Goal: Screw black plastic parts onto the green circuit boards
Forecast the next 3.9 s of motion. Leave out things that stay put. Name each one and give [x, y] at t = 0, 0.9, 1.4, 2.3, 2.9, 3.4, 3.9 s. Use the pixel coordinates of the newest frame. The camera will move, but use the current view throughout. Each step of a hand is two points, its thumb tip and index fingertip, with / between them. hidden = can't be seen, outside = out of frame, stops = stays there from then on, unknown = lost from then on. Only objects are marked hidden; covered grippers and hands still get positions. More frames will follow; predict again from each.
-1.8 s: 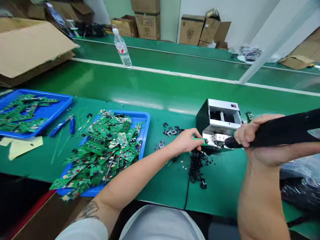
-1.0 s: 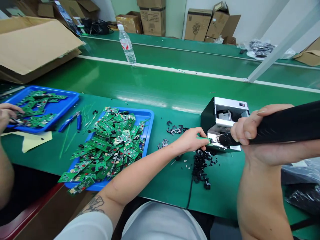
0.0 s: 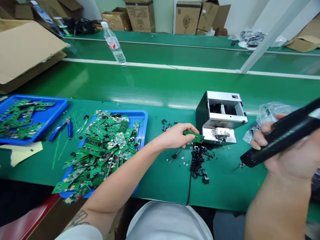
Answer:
black electric screwdriver: [285, 133] [239, 150] stops
green circuit board: [194, 137] [186, 150] [190, 153] [196, 162] [197, 161] [197, 162] [195, 159]
left hand: [196, 137]/[198, 136] [194, 149]/[193, 150] [193, 154]/[193, 153] [202, 164]/[203, 159] [203, 163]/[204, 159] [204, 164]/[204, 161] [203, 162]/[202, 159]
right hand: outside/[271, 118] [236, 153]/[234, 149] [214, 162]/[210, 157] [208, 166]/[208, 165] [210, 165]/[212, 165] [209, 166]/[210, 165] [207, 162]/[208, 160]

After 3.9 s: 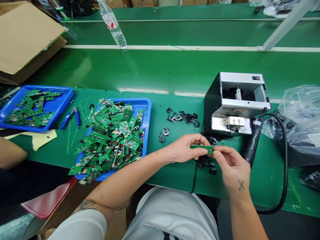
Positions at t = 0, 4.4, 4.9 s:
black electric screwdriver: [253, 141] hidden outside
green circuit board: [202, 149] [208, 124] [209, 124]
left hand: [210, 153]/[210, 150] [214, 126]/[209, 126] [214, 127]/[209, 125]

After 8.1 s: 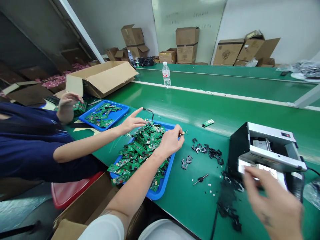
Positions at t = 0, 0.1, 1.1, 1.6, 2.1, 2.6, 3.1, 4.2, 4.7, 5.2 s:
black electric screwdriver: [297, 187] [297, 187] [297, 187] [297, 187] [297, 187] [297, 187] [297, 187] [291, 202] outside outside
green circuit board: [182, 134] [187, 136] [195, 145] [205, 150] [209, 168] [208, 169] [207, 169] [230, 164] [233, 165] [233, 165]
small black plastic part: hidden hidden hidden [213, 164] [220, 172] [218, 172] [218, 172] [239, 167] stops
left hand: [181, 136]/[182, 134] [187, 139]/[187, 137] [199, 148]/[196, 144] [204, 154]/[205, 150] [212, 169]/[211, 164] [209, 170]/[211, 166] [209, 170]/[215, 168] [235, 169]/[231, 164] [234, 169]/[233, 164] [235, 168]/[234, 165]
right hand: [244, 179]/[244, 166] [209, 172]/[205, 165] [186, 168]/[187, 161] [215, 167]/[212, 165] [221, 173]/[219, 168] [220, 176]/[218, 170] [222, 177]/[218, 170] [288, 184]/[290, 185] unknown

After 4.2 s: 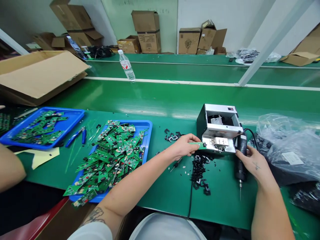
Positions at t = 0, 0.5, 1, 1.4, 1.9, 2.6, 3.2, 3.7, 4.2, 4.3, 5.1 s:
black electric screwdriver: [241, 159] [294, 151] [275, 130] [269, 130] [248, 114] [242, 112] [259, 123] [272, 131] [252, 130] [250, 129] [243, 126]
right hand: [238, 147]/[240, 147] outside/[293, 134] outside/[253, 128] outside/[246, 127] [297, 105]/[233, 108] [309, 111]/[224, 115] unknown

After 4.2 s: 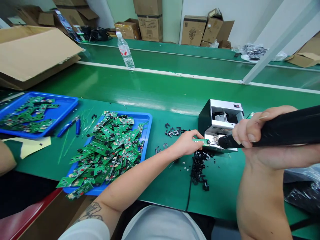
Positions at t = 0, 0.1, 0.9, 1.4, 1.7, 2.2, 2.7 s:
black electric screwdriver: [277, 129] [274, 128] [265, 125] [277, 141] [248, 157] [244, 155] [244, 155]
green circuit board: [202, 141] [201, 141] [201, 140] [195, 144] [189, 146] [189, 150] [192, 155]
small black plastic part: [208, 142] [208, 142] [208, 142] [203, 149] [197, 153] hidden hidden
left hand: [202, 144]/[203, 141] [203, 144]/[203, 141] [203, 145]/[203, 141] [196, 144]/[198, 139] [191, 146]/[190, 142] [196, 149]/[194, 150] [196, 157]/[195, 155]
right hand: outside/[260, 122] outside/[261, 123] outside/[238, 122] [317, 136]/[266, 130] [249, 145]/[245, 145] [234, 169]/[234, 164] [209, 189]/[204, 185]

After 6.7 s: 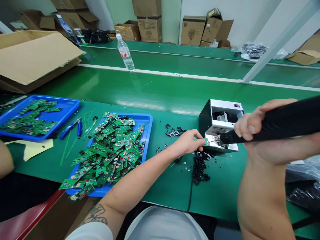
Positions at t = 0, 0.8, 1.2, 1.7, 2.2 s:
black electric screwdriver: [278, 123] [268, 111] [287, 130] [284, 132] [278, 127]
right hand: outside/[265, 114] outside/[239, 113] outside/[267, 123] outside/[261, 128] outside/[263, 122]

